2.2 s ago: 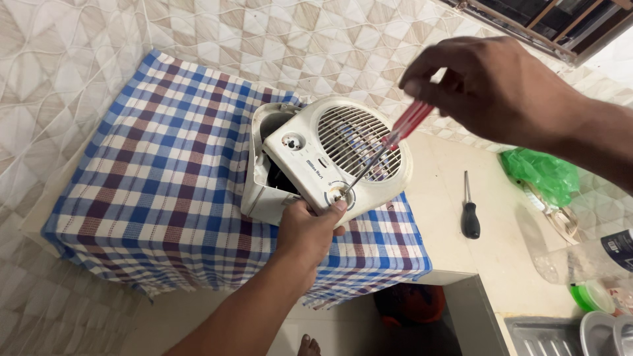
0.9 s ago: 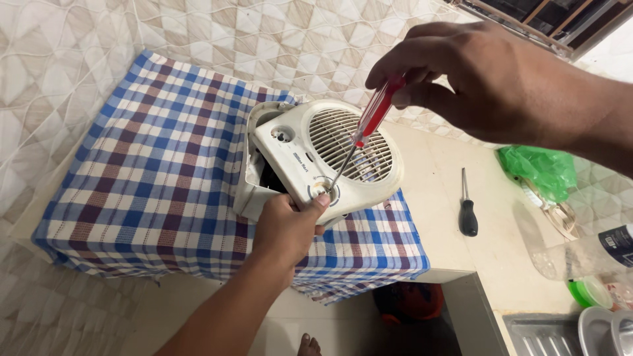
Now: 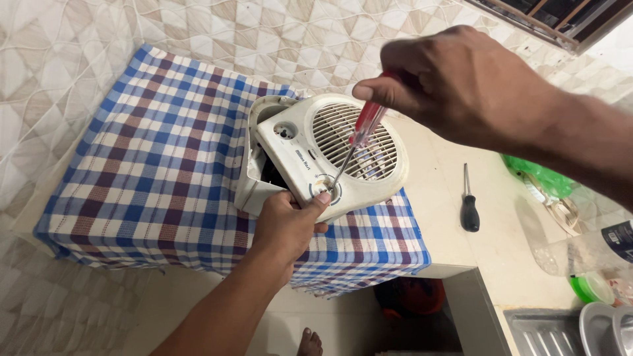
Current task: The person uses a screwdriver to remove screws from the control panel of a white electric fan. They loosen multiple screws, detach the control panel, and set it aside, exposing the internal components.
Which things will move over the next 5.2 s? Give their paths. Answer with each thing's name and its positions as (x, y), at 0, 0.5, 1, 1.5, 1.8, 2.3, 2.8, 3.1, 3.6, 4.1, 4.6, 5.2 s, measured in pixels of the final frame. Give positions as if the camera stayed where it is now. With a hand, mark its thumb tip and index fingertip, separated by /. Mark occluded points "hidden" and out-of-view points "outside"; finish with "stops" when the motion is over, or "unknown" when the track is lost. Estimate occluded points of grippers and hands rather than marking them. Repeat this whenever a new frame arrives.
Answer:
right hand: (382, 97)/(411, 99) (408, 100)/(390, 79) (394, 94)/(412, 91) (396, 103)/(373, 87) (412, 91)/(388, 71) (383, 91)/(404, 99) (410, 100)/(380, 76) (416, 88)/(384, 68) (399, 85)/(410, 85) (395, 97)/(388, 86) (398, 90)/(385, 71) (383, 91)/(379, 84)

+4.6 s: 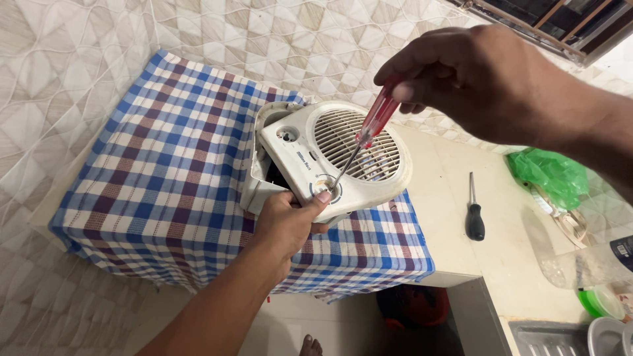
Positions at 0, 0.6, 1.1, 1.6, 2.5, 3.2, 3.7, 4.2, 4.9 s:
right hand: (399, 93)/(386, 76) (384, 95)/(381, 88) (401, 88)/(371, 75) (390, 76)/(411, 102) (383, 79)/(395, 79) (401, 78)/(376, 76) (392, 82)/(379, 73) (378, 79)/(375, 71) (395, 83)/(395, 76)

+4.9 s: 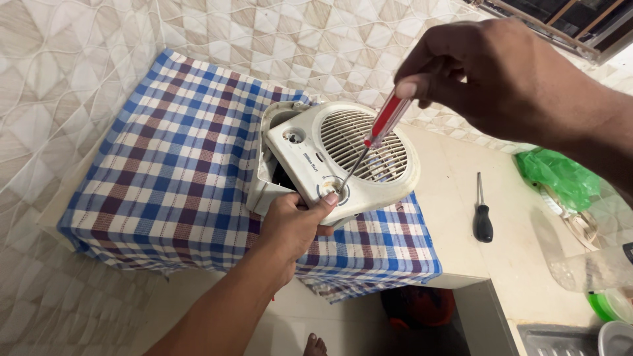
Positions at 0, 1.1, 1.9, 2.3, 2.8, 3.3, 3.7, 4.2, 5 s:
right hand: (405, 85)/(405, 78) (401, 84)/(428, 110) (405, 84)/(401, 88) (388, 98)/(391, 86) (406, 99)/(401, 85) (406, 110)/(397, 101) (406, 93)/(408, 84) (406, 95)/(386, 80) (395, 107)/(386, 90)

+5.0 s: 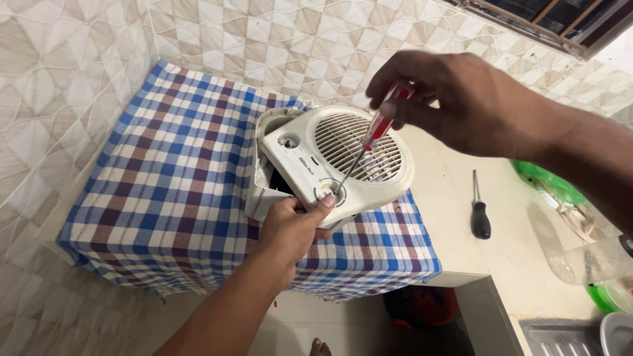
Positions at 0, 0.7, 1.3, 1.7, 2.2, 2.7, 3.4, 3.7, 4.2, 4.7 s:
right hand: (389, 106)/(379, 90) (367, 100)/(390, 88) (407, 94)/(390, 76) (388, 90)/(384, 79) (391, 89)/(412, 99) (397, 100)/(386, 83) (388, 89)/(384, 78) (402, 96)/(384, 80) (368, 94)/(394, 91) (392, 103)/(380, 87)

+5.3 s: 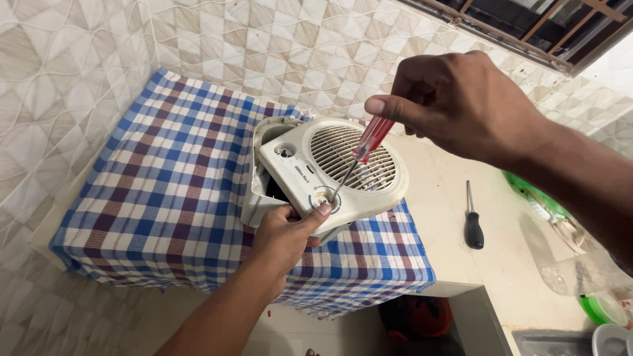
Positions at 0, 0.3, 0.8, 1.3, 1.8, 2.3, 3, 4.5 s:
left hand: (330, 208)/(324, 222) (330, 208)/(323, 223) (329, 209)/(323, 223) (330, 210)/(319, 224) (329, 209)/(320, 224) (330, 210)/(321, 225) (278, 205)/(288, 210) (350, 203)/(337, 197)
right hand: (377, 110)/(404, 114) (382, 109)/(379, 97) (389, 104)/(381, 91) (372, 104)/(410, 111) (385, 105)/(369, 101) (369, 103)/(386, 120) (382, 113)/(393, 111) (374, 119)/(407, 130)

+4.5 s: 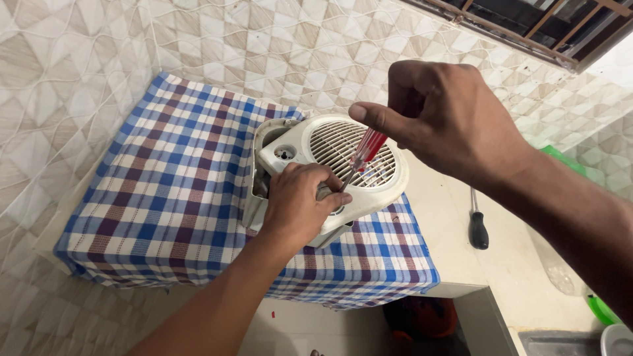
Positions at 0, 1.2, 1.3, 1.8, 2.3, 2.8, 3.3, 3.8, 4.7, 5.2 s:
red-handled screwdriver: (360, 159) (355, 157) (355, 156) (350, 159) (345, 159) (344, 159) (336, 159) (344, 164) (348, 153) (356, 151)
white fan front panel with grille: (336, 166) (335, 163) (334, 162) (335, 163) (335, 162) (334, 161) (335, 164) (335, 162) (342, 158) (357, 144)
left hand: (351, 201)/(338, 196) (338, 224)/(338, 186) (336, 223)/(335, 189) (337, 224)/(335, 196) (336, 224)/(332, 203) (337, 223)/(334, 202) (340, 202)/(335, 197) (341, 209)/(338, 192) (345, 199)/(339, 195) (340, 199)/(327, 191)
right hand: (372, 117)/(406, 127) (372, 117)/(380, 108) (374, 117)/(380, 108) (366, 119)/(374, 109) (362, 120)/(369, 110) (355, 124)/(366, 112) (333, 130)/(343, 113) (351, 129)/(364, 117) (366, 125)/(360, 108) (363, 143)/(353, 125)

